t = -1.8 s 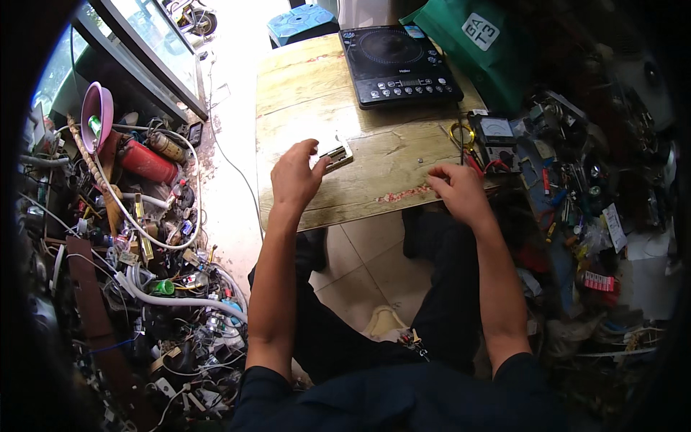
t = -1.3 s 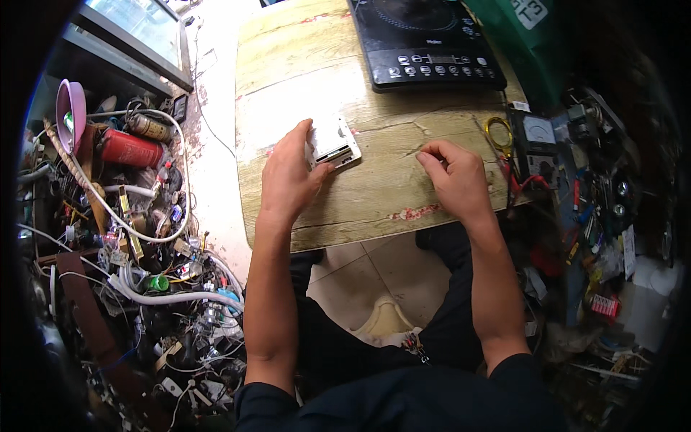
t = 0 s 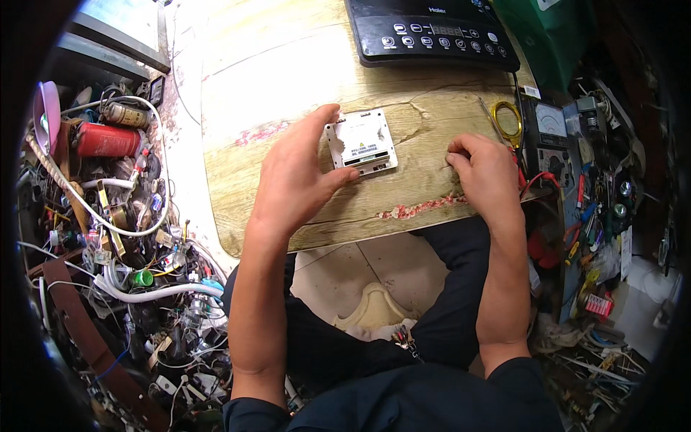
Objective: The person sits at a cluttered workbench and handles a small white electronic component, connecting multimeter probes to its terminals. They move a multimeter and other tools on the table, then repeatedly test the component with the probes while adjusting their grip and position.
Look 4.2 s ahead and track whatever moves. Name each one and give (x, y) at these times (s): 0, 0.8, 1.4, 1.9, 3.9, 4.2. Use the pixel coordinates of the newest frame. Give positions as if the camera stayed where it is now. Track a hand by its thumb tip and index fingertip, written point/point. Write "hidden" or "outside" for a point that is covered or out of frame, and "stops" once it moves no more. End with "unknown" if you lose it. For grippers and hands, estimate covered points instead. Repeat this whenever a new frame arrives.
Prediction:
left hand: (348, 172)/(333, 106) (348, 172)/(337, 116) stops
right hand: (454, 155)/(457, 151) (444, 151)/(448, 142) (440, 157)/(446, 143) (441, 145)/(440, 141) (458, 143)/(448, 157) (460, 137)/(450, 159)

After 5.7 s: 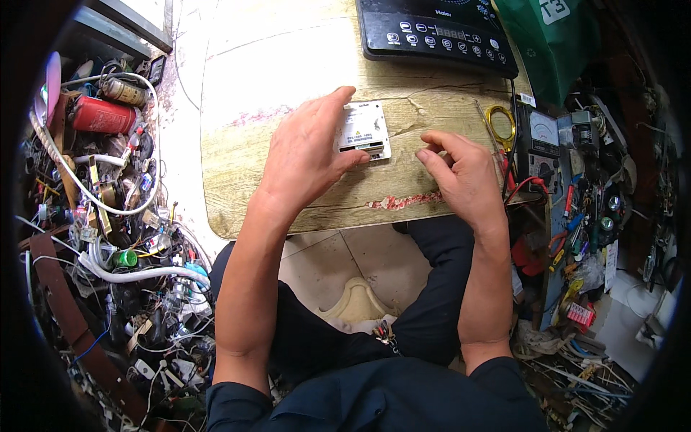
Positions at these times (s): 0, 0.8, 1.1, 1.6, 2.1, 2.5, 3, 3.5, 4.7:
white square control panel with dark screen: (362, 132) (372, 122) (381, 126) (360, 142) (369, 151) (372, 157) (377, 162) (332, 125) (384, 214)
left hand: (360, 156)/(349, 91) (363, 121)/(346, 82) (345, 115)/(388, 98) (310, 121)/(376, 105) (315, 125)/(383, 111) (332, 132)/(389, 123) (338, 128)/(395, 128) (288, 106)/(348, 91) (396, 163)/(411, 154)
right hand: (425, 153)/(429, 138) (422, 140)/(429, 117) (378, 194)/(428, 92) (348, 203)/(393, 98) (356, 175)/(409, 95) (409, 122)/(432, 89) (403, 124)/(424, 94) (416, 130)/(415, 110) (363, 183)/(373, 78)

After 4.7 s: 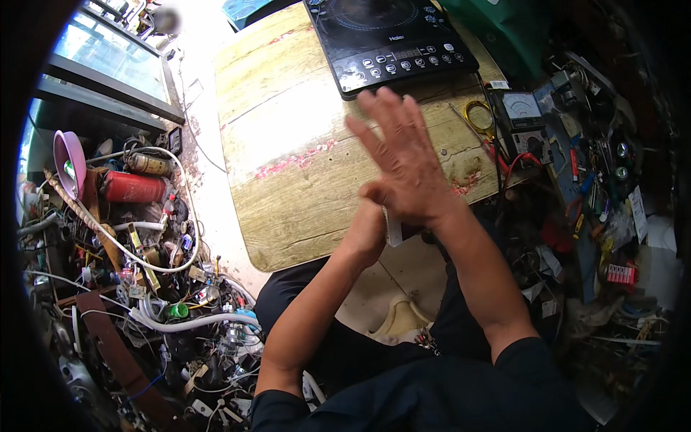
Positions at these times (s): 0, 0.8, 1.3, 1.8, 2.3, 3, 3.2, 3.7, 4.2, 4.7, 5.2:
white square control panel with dark screen: (393, 224) (404, 213) (355, 174) (350, 173) (324, 165) (336, 165) (316, 167) (337, 151) (363, 160) (373, 163) (376, 168)
left hand: (390, 178)/(406, 168) (389, 169)/(414, 171) (326, 158)/(366, 147) (319, 159)/(355, 144) (300, 152)/(333, 137) (307, 152)/(341, 139) (281, 157)/(316, 139) (314, 142)/(331, 143) (380, 166)/(351, 147) (394, 177)/(364, 151) (393, 183)/(368, 154)
right hand: (355, 198)/(344, 118) (373, 150)/(383, 94) (443, 151)/(449, 146) (443, 153)/(447, 152) (543, 153)/(543, 146) (582, 137)/(583, 131) (565, 123)/(560, 128) (369, 185)/(371, 144) (371, 198)/(377, 128) (380, 196)/(378, 141) (382, 199)/(375, 141)

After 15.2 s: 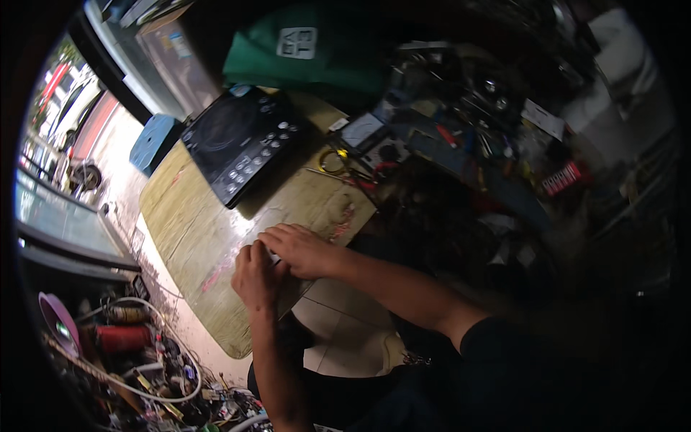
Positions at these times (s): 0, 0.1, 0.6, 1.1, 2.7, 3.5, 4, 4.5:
left hand: (283, 257)/(262, 244) (284, 257)/(261, 243) (256, 267)/(230, 253) (214, 323)/(206, 316) (232, 316)/(229, 314) (235, 321)/(232, 319) (231, 324)/(226, 319) (231, 323)/(225, 317)
right hand: (286, 259)/(263, 237) (291, 259)/(267, 236) (389, 232)/(392, 231) (503, 228)/(505, 226) (529, 147)/(536, 136) (505, 137)/(516, 130) (508, 164)/(510, 163) (551, 196)/(547, 184)

